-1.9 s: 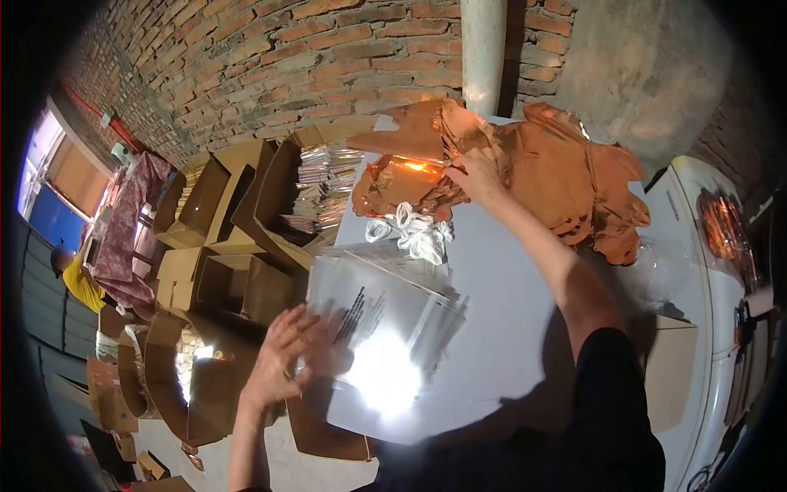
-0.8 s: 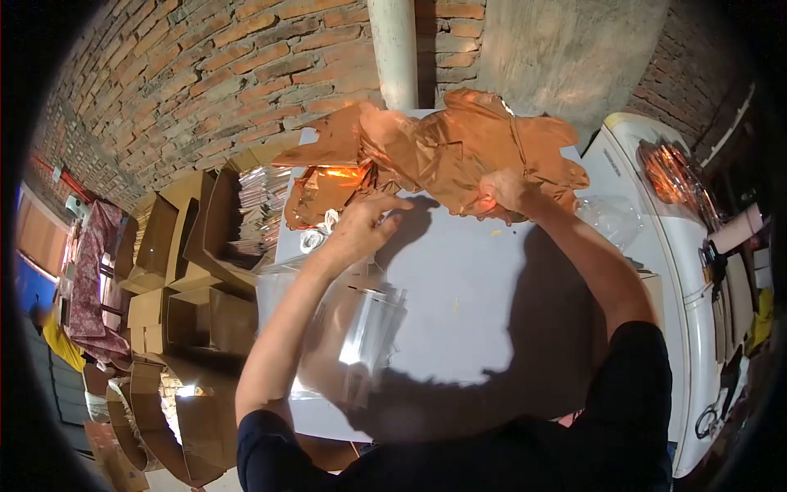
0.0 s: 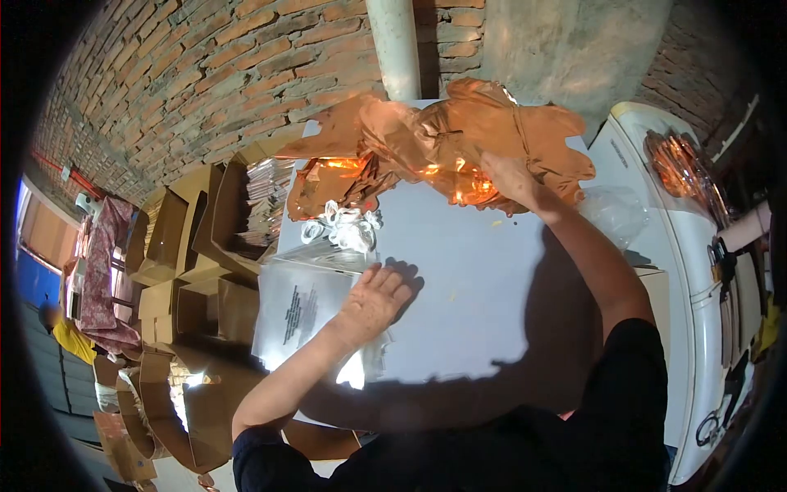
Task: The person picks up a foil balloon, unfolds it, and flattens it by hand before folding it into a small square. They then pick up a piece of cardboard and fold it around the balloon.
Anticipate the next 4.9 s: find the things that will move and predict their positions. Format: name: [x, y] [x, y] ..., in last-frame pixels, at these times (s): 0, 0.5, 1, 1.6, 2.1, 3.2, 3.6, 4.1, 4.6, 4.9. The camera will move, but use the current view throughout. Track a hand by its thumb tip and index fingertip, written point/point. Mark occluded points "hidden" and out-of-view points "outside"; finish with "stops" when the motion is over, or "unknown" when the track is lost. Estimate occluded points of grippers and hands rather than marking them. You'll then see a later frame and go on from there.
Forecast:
copper foil letter A balloon: [461, 138] [462, 121] [456, 103] [431, 5] [425, 232] [442, 320] [459, 321] [466, 313] stops
left hand: [397, 303]/[414, 281] [448, 165]/[440, 125] [443, 99]/[434, 104] outside [465, 373]/[480, 339] [451, 424]/[439, 390] [447, 396]/[433, 363] [458, 372]/[438, 332] [380, 370]/[363, 343] [385, 367]/[365, 337]
right hand: [484, 165]/[488, 166] [485, 136]/[489, 139] [460, 162]/[464, 148] [449, 155]/[472, 129] [456, 129]/[471, 137] [488, 314]/[498, 280] [514, 330]/[537, 298] [497, 333]/[514, 298] [500, 331]/[515, 296] [495, 320]/[511, 286]

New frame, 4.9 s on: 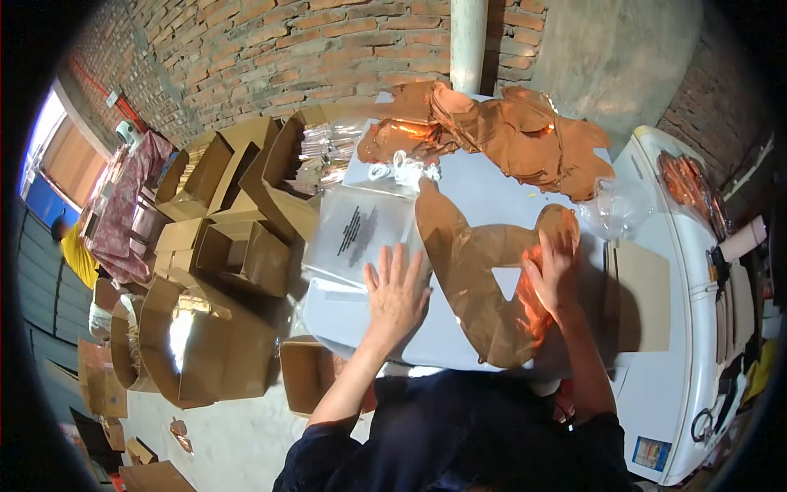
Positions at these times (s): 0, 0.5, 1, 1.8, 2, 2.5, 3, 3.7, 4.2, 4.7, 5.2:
left hand: [427, 291]/[420, 253] [400, 228]/[391, 192] [384, 146]/[383, 135] [387, 135]/[383, 126] [394, 143]/[388, 125] [420, 156]/[409, 132] [412, 138]/[405, 134] [398, 117]/[393, 118] [405, 117]/[399, 123] [404, 126]/[401, 127] [404, 123]/[401, 129]
right hand: [527, 263]/[543, 234] [434, 133]/[437, 122] [423, 115]/[427, 113] [428, 93]/[427, 89] [431, 89]/[431, 83] [427, 94]/[424, 89] [426, 116]/[422, 115] [427, 136]/[426, 135] [426, 120]/[429, 124] [419, 124]/[425, 125] [426, 122]/[422, 118]

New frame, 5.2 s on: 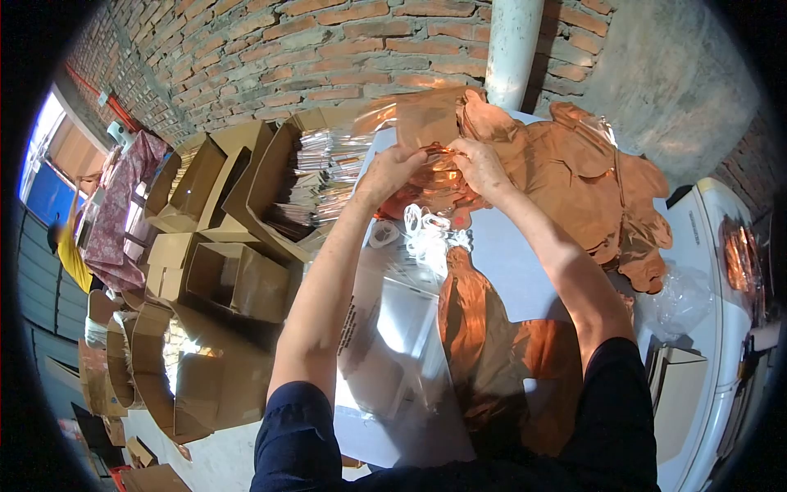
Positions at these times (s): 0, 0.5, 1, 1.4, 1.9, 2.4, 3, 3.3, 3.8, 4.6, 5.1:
long copper foil balloon: [424, 122] [426, 122] [424, 121] [423, 114] [394, 91] [266, 120] [164, 151] hidden hidden [674, 454] [652, 370]
left hand: [423, 156]/[419, 161] [419, 154]/[418, 160] [421, 152]/[417, 158] [422, 142]/[422, 139] [336, 69]/[345, 62] [170, 99]/[176, 90] unknown
right hand: [455, 157]/[449, 150] [448, 155]/[453, 153] [449, 144]/[453, 139] [442, 173]/[441, 172] [429, 157]/[441, 137] [426, 153]/[440, 137] [263, 81]/outside unknown

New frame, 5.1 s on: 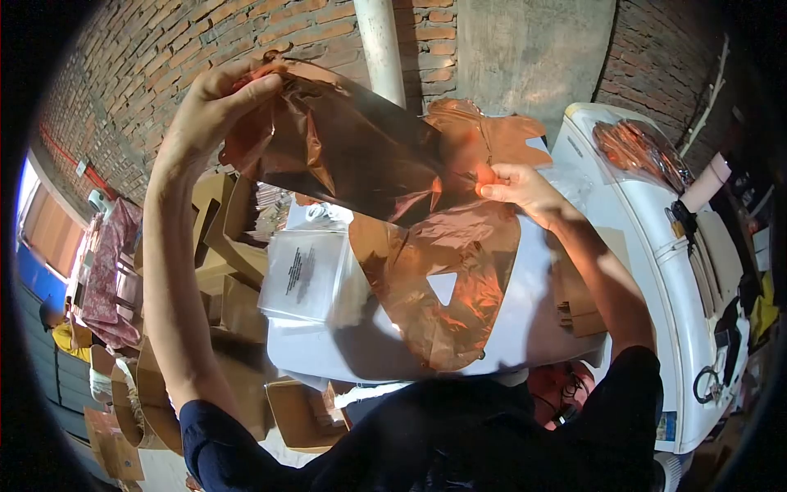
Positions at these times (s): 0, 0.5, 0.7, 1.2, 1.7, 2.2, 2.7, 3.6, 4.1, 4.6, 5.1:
long copper foil balloon: [357, 148] [401, 210] [445, 269] [454, 289] [458, 296] [453, 298] [447, 296] [451, 291] [451, 285] [455, 275] [454, 276]
left hand: [278, 78]/[283, 81] [304, 239]/[307, 246] [379, 331]/[381, 339] [430, 363]/[436, 371] [443, 371]/[452, 376] [412, 377]/[403, 367] [427, 375]/[415, 362] [422, 374]/[414, 365] [423, 374]/[414, 367] [425, 371]/[414, 366] [424, 374]/[413, 360]
right hand: [481, 190]/[477, 188] [505, 140]/[502, 138] [482, 152]/[483, 154] [428, 214]/[425, 212] [435, 220]/[428, 217] [432, 226]/[421, 223] [429, 223]/[421, 225] [440, 199]/[435, 191] [445, 237]/[438, 222] [360, 267]/[373, 255] [367, 264]/[375, 252]

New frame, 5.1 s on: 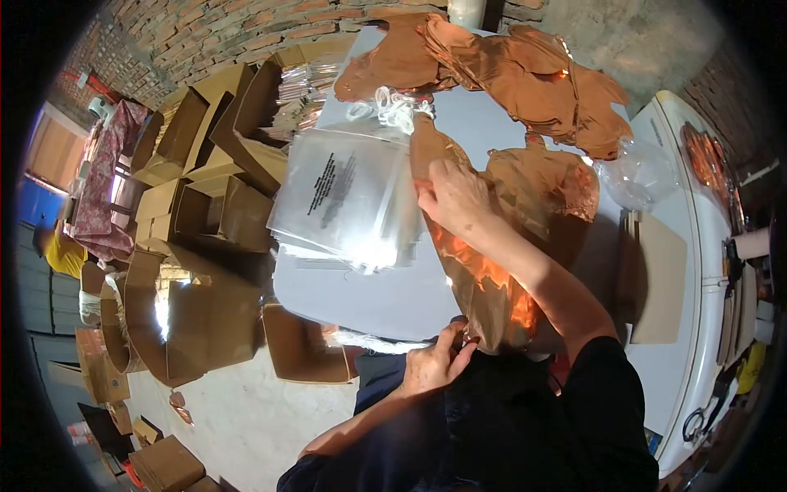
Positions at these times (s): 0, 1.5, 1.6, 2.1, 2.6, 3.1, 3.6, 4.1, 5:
copper foil letter A balloon: [443, 215] [449, 204] [452, 211] [432, 184] stops
long copper foil balloon: [531, 234] [533, 238] [533, 238] [533, 238] [533, 238] [515, 249] [512, 247] [517, 246] [513, 237]
left hand: [470, 346]/[461, 325] [408, 242]/[374, 180] [409, 233]/[379, 181] [438, 227]/[430, 194] [457, 253]/[467, 238] [457, 254]/[470, 237] [455, 257]/[467, 237] stops
right hand: [423, 190]/[437, 178] [427, 184]/[431, 175] [427, 185]/[432, 174] [460, 179]/[468, 172] [525, 299]/[538, 277] [490, 348]/[503, 314] [468, 354]/[479, 322] [467, 352]/[479, 320] [466, 347]/[477, 319]

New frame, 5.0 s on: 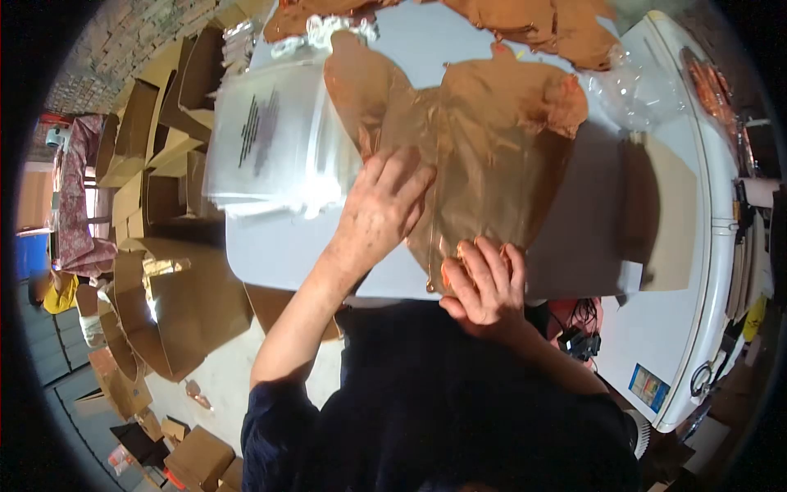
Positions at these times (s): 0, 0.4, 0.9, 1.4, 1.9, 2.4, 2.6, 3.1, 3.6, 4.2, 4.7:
left hand: [414, 199]/[431, 171] [416, 199]/[432, 164] [418, 194]/[431, 163] [416, 194]/[426, 161] [414, 194]/[425, 160] [416, 195]/[428, 165] [416, 193]/[427, 159] [456, 141]/[471, 105] [552, 79]/[554, 59] [585, 34]/[584, 20] [606, 30]/[592, 13]
right hand: [445, 300]/[453, 266] [446, 296]/[454, 265] [547, 178]/[544, 158] [537, 151]/[529, 138] [531, 154]/[527, 135] [549, 51]/[541, 41] [567, 54]/[563, 53] [590, 27]/[590, 29] [584, 32]/[583, 34] [594, 12]/[586, 13] [601, 1]/[603, 1]

